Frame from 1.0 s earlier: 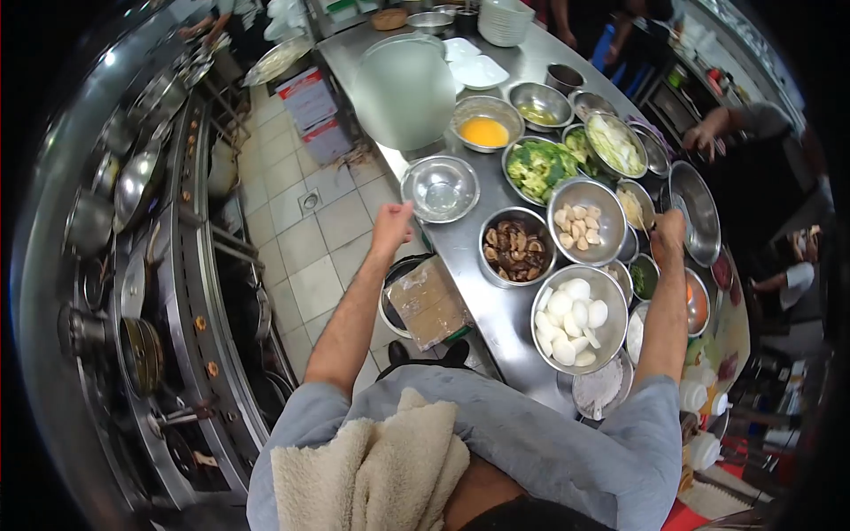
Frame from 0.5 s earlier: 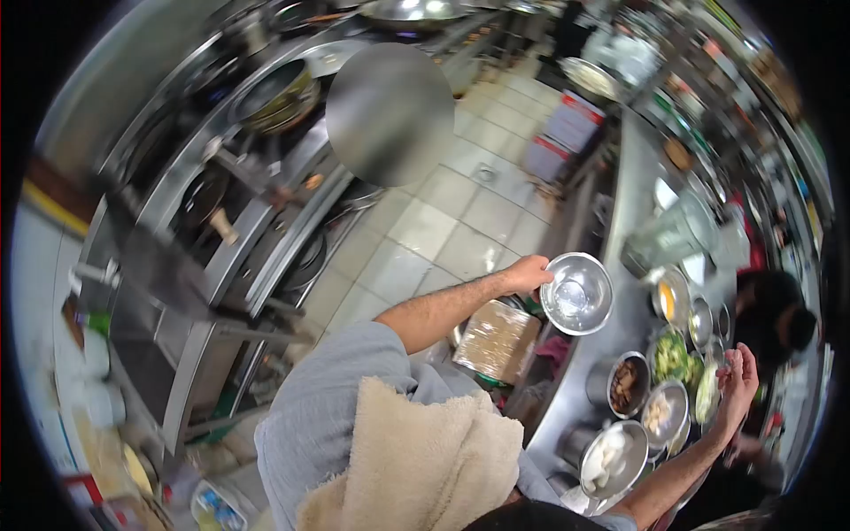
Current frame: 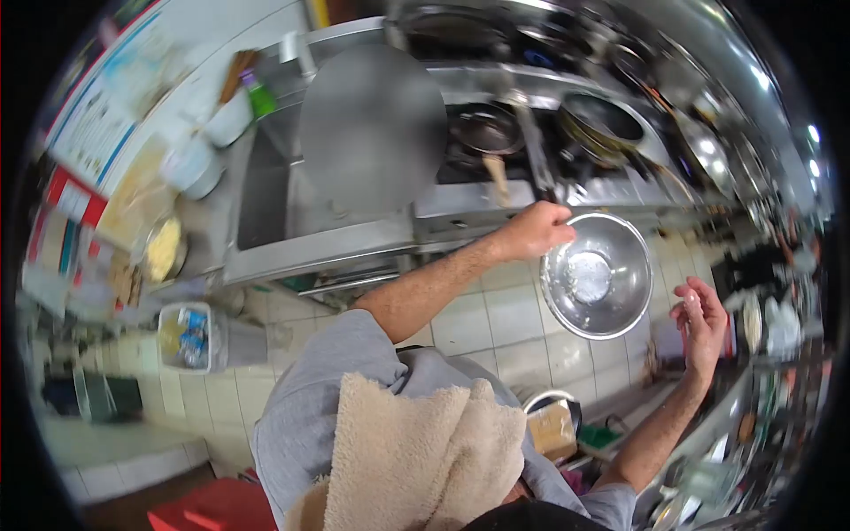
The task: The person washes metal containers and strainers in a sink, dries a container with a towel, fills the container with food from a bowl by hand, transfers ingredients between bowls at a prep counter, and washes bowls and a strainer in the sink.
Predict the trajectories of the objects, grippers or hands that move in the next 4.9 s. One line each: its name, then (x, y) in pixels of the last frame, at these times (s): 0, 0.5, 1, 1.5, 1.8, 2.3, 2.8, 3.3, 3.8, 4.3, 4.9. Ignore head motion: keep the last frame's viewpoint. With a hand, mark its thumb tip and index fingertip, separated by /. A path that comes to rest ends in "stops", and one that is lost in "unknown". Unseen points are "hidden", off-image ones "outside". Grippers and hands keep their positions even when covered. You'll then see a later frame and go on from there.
small empty steel bowl: (596, 275) (274, 206) (238, 204) (257, 162) (274, 135) (295, 123) (315, 104) (311, 125) (312, 119) (328, 122) (319, 132)
left hand: (572, 237)/(564, 241) (268, 228)/(262, 218) (242, 226)/(236, 211) (247, 172)/(256, 172) (263, 143)/(272, 146) (279, 133)/(287, 136) (299, 116)/(306, 117) (301, 116)/(302, 124) (313, 112)/(312, 112) (310, 118)/(317, 123) (310, 127)/(312, 122)
right hand: (692, 293)/(689, 281) (361, 155)/(356, 155) (287, 125)/(288, 126) (322, 65)/(331, 69) (320, 63)/(323, 73) (321, 76)/(327, 80) (303, 117)/(303, 111) (312, 138)/(310, 137) (311, 118)/(311, 119) (320, 124)/(320, 124) (306, 101)/(304, 98)

